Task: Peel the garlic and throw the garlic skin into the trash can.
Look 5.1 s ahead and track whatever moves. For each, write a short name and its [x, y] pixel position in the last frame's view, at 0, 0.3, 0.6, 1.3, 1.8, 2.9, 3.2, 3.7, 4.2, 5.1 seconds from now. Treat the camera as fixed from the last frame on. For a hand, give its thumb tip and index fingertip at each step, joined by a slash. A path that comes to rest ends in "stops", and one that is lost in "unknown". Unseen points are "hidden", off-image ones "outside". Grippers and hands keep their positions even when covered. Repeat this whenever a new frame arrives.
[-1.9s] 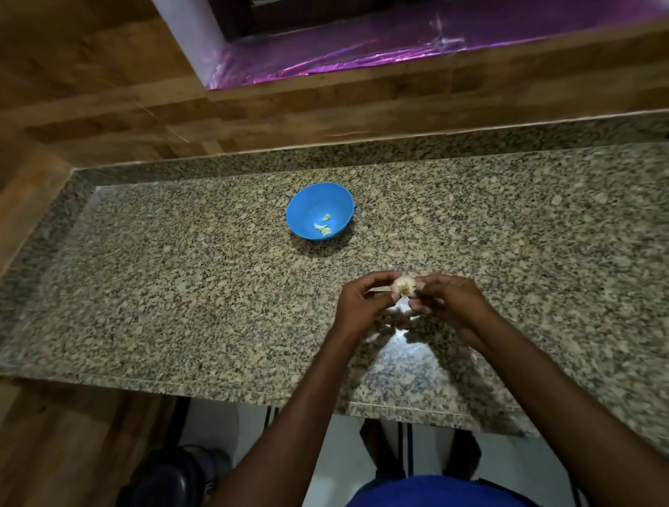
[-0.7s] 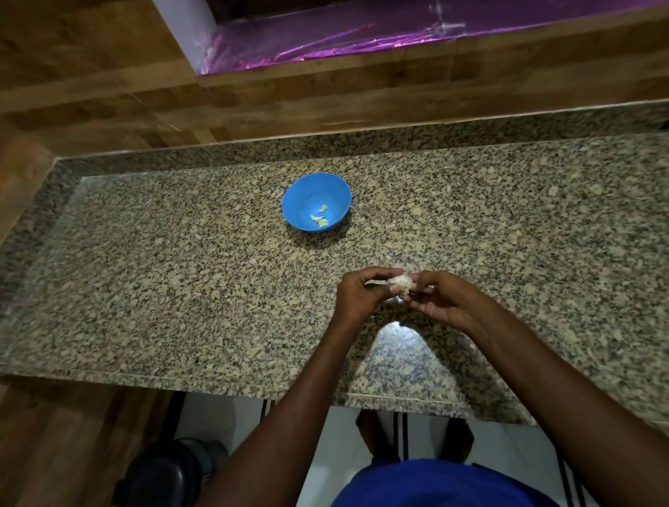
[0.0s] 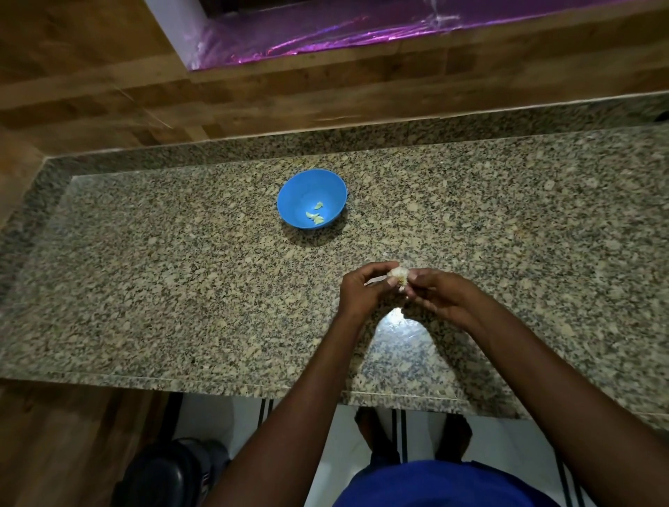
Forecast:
white garlic bulb: [399, 276] [395, 272] [381, 277] stops
small garlic clove: hidden [415, 278] [429, 286] hidden hidden [441, 291] [444, 293] [435, 287] [436, 291] [441, 289]
left hand: [395, 282]/[395, 267] [394, 279]/[394, 267] [385, 275]/[382, 267] [410, 314]/[416, 294] [411, 314]/[416, 290] [434, 292]/[434, 294] [439, 291]/[441, 290] [431, 287]/[432, 289] [413, 298]/[417, 296] [435, 286]/[434, 286]
right hand: [408, 279]/[403, 274] [418, 283]/[411, 277] [430, 290]/[429, 286] [451, 297]/[446, 300] [440, 296]/[454, 288] [445, 292]/[446, 292] [447, 290]/[444, 288] [434, 287]/[435, 294] [438, 290]/[435, 292] [444, 291]/[443, 297]

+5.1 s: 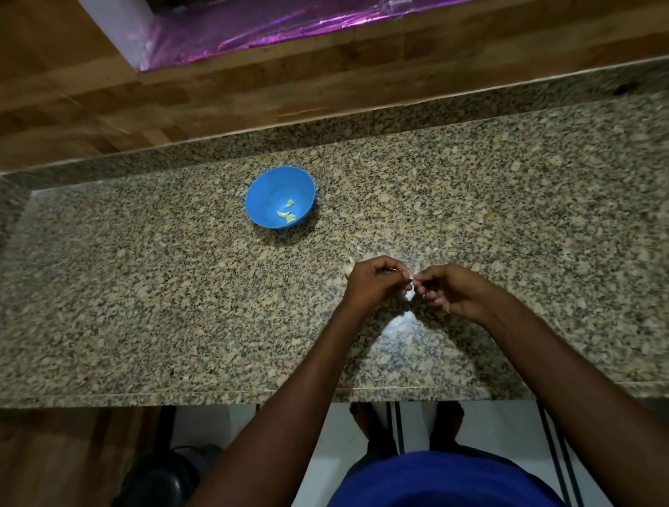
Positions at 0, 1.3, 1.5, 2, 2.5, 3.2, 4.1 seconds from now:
small garlic clove: [412, 279] [404, 282] [408, 282] [405, 280] [406, 281] [406, 282] [396, 256]
left hand: [406, 277]/[405, 277] [400, 278]/[401, 283] [401, 278]/[405, 281] [396, 273]/[400, 276] [405, 276]/[404, 286] [402, 282]/[403, 275] [390, 261]/[394, 253]
right hand: [415, 281]/[415, 287] [407, 283]/[408, 288] [411, 286]/[406, 285] [413, 288]/[409, 287] [416, 288]/[425, 300] [412, 282]/[412, 285] [441, 290]/[434, 292]

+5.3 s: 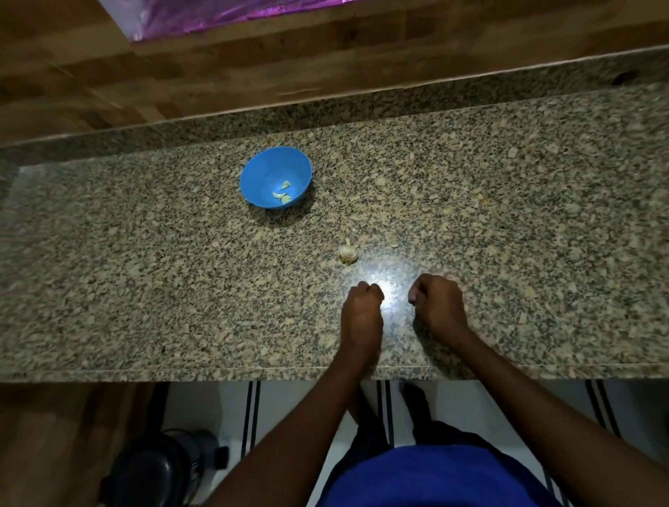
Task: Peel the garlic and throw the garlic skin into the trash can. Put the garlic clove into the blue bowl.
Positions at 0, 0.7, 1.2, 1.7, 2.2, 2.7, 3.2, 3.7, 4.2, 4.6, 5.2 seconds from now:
bits of garlic skin: hidden [143, 413] outside outside outside hidden hidden hidden hidden hidden hidden
left hand: [366, 310]/[378, 306] [139, 417]/[135, 412] outside outside outside outside outside/[2, 475] [249, 306]/[259, 302] [346, 282]/[336, 264] [311, 261]/[315, 253] [349, 253]/[344, 235]
right hand: [426, 304]/[415, 304] [153, 408]/[155, 407] outside outside [129, 498]/[139, 485] [109, 497]/[118, 496] [27, 444]/[27, 457] [288, 290]/[280, 303] [395, 250]/[396, 244] [330, 193]/[331, 198] [348, 217]/[348, 221]

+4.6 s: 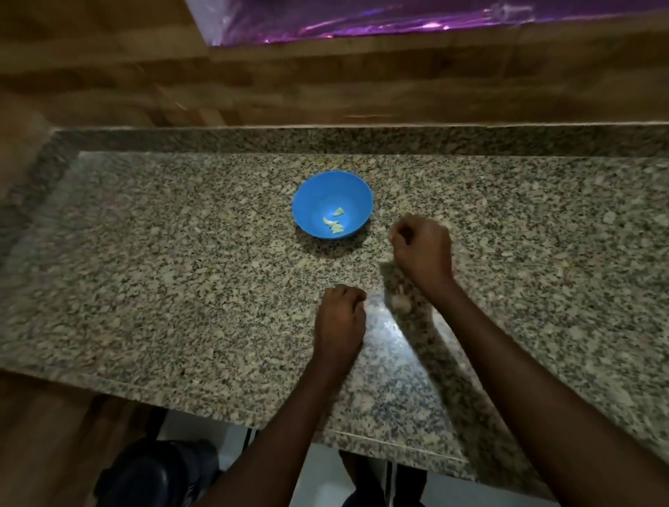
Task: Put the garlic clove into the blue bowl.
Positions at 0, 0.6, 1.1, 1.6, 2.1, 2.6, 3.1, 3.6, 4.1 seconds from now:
white garlic bulb: [400, 302] [396, 300] [401, 303] [400, 312] [387, 296] [378, 295] stops
small garlic clove: hidden hidden hidden hidden [408, 312] [435, 322] [432, 325] [428, 328] [424, 332]
left hand: [358, 305]/[363, 297] [402, 304]/[399, 282] [394, 317]/[396, 295] [393, 324]/[396, 301] [379, 309]/[381, 291] [372, 314]/[373, 291] [394, 343]/[389, 313] [389, 344]/[388, 318] [425, 334]/[420, 329]
right hand: [394, 235]/[394, 241] [407, 263]/[405, 267] [413, 312]/[412, 310] [409, 320]/[404, 318] [410, 320]/[407, 312] [437, 327]/[434, 327] [428, 330]/[438, 325] [428, 317]/[432, 320] [427, 333]/[431, 336]

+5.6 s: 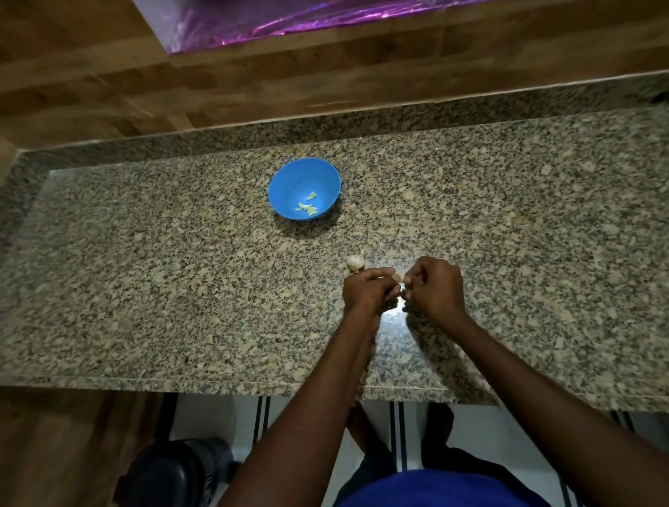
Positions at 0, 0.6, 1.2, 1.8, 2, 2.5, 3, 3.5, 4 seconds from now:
left hand: [397, 283]/[397, 277] [393, 284]/[397, 276] [399, 279]/[398, 285] [398, 273]/[399, 278] [400, 278]/[393, 282] [390, 279]/[391, 283] [394, 276]/[394, 271] [402, 275]/[399, 280] [401, 269]/[404, 267]

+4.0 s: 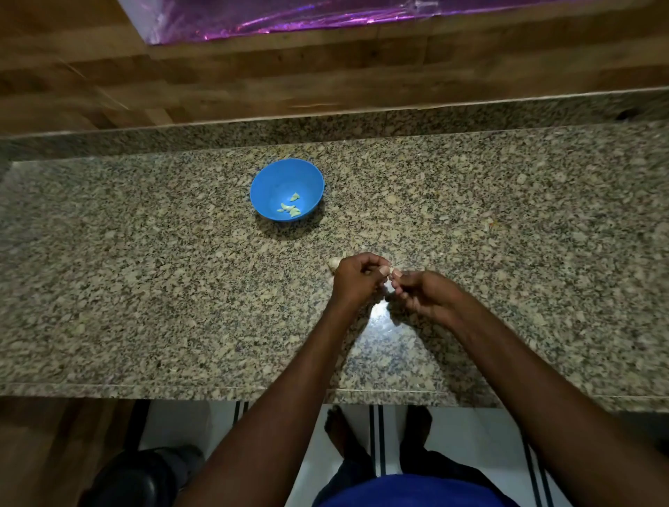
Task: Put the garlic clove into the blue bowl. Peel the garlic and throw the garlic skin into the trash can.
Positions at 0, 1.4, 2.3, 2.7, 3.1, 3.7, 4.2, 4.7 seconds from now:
bits of garlic skin: hidden hidden hidden hidden hidden [345, 328] [97, 476] outside
left hand: [383, 272]/[385, 270] [378, 282]/[381, 275] [384, 279]/[380, 280] [366, 279]/[373, 277] [387, 296]/[386, 296] [345, 332]/[344, 328] [88, 487]/[84, 480] outside
right hand: [395, 282]/[391, 282] [405, 283]/[402, 303] [393, 278]/[394, 282] [407, 276]/[404, 281] [422, 289]/[419, 294] [365, 323]/[362, 324] [132, 460]/[134, 449] outside

